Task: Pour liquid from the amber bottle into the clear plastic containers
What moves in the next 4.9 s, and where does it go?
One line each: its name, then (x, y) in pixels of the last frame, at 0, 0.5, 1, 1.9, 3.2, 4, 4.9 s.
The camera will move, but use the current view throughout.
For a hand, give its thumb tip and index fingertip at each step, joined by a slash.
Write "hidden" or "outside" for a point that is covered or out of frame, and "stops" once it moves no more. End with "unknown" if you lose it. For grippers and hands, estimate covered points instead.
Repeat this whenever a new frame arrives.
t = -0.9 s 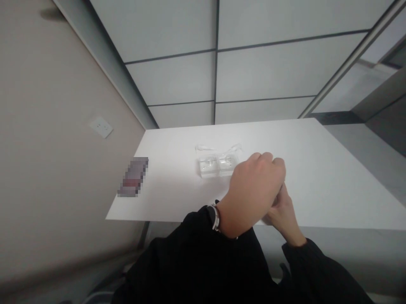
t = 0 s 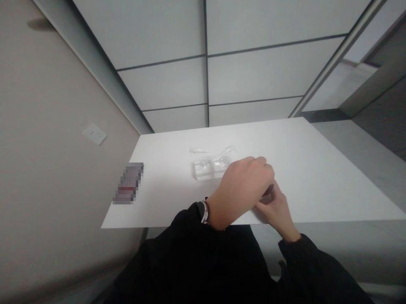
amber bottle with black pump: (266, 194) (265, 157) (271, 144) stops
white pump cap with tube: (199, 150) (199, 150) (194, 146) (189, 144) (203, 158) stops
left hand: (268, 179)/(261, 183) (184, 151)/(183, 144) (193, 149)/(191, 147) (189, 145)/(191, 139) (205, 164)/(207, 146) (204, 164)/(206, 160) (207, 168)/(213, 155)
right hand: (245, 195)/(257, 177) (255, 166)/(269, 149) (271, 165)/(277, 154) (232, 135)/(228, 135) (230, 138)/(226, 138) stops

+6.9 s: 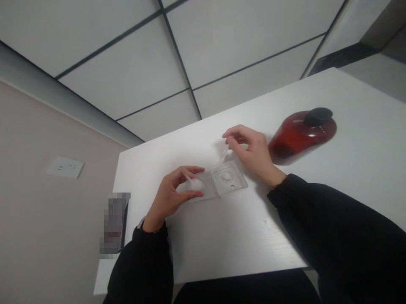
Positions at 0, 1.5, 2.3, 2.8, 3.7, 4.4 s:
white pump cap with tube: (233, 150) (234, 143) (245, 171) (227, 174) stops
left hand: (205, 193)/(194, 182) (203, 193)/(193, 186) (203, 191)/(198, 184) (204, 191)/(207, 182) stops
right hand: (229, 139)/(223, 141) (227, 148)/(233, 138) (230, 179)/(209, 164) (222, 187)/(217, 176) (221, 200)/(217, 175) (223, 191)/(216, 175)

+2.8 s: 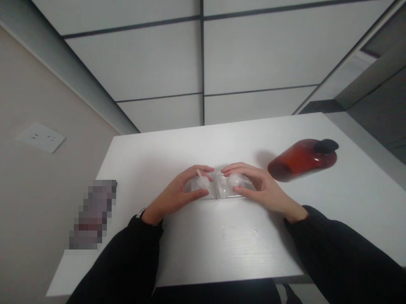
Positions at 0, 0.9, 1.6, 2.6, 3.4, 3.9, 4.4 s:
left hand: (212, 192)/(213, 184) (211, 191)/(213, 183) (211, 192)/(213, 183) (215, 195)/(210, 185) (213, 189)/(208, 182) (214, 187)/(199, 175) (211, 187)/(216, 166)
right hand: (231, 191)/(226, 179) (226, 203)/(226, 179) (231, 194)/(225, 178) (228, 192)/(224, 186) stops

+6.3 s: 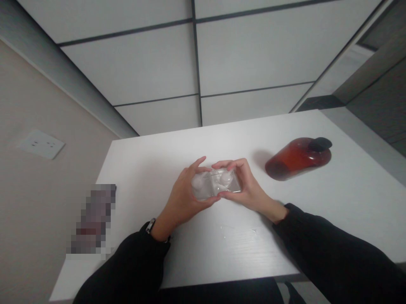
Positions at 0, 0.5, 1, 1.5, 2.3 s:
left hand: (220, 198)/(206, 158) (219, 198)/(208, 164) (209, 182)/(207, 175) (209, 183)/(207, 175) (208, 189)/(201, 166)
right hand: (217, 196)/(229, 173) (217, 195)/(231, 177) (218, 187)/(216, 174) (217, 185)/(214, 171) (228, 192)/(223, 154)

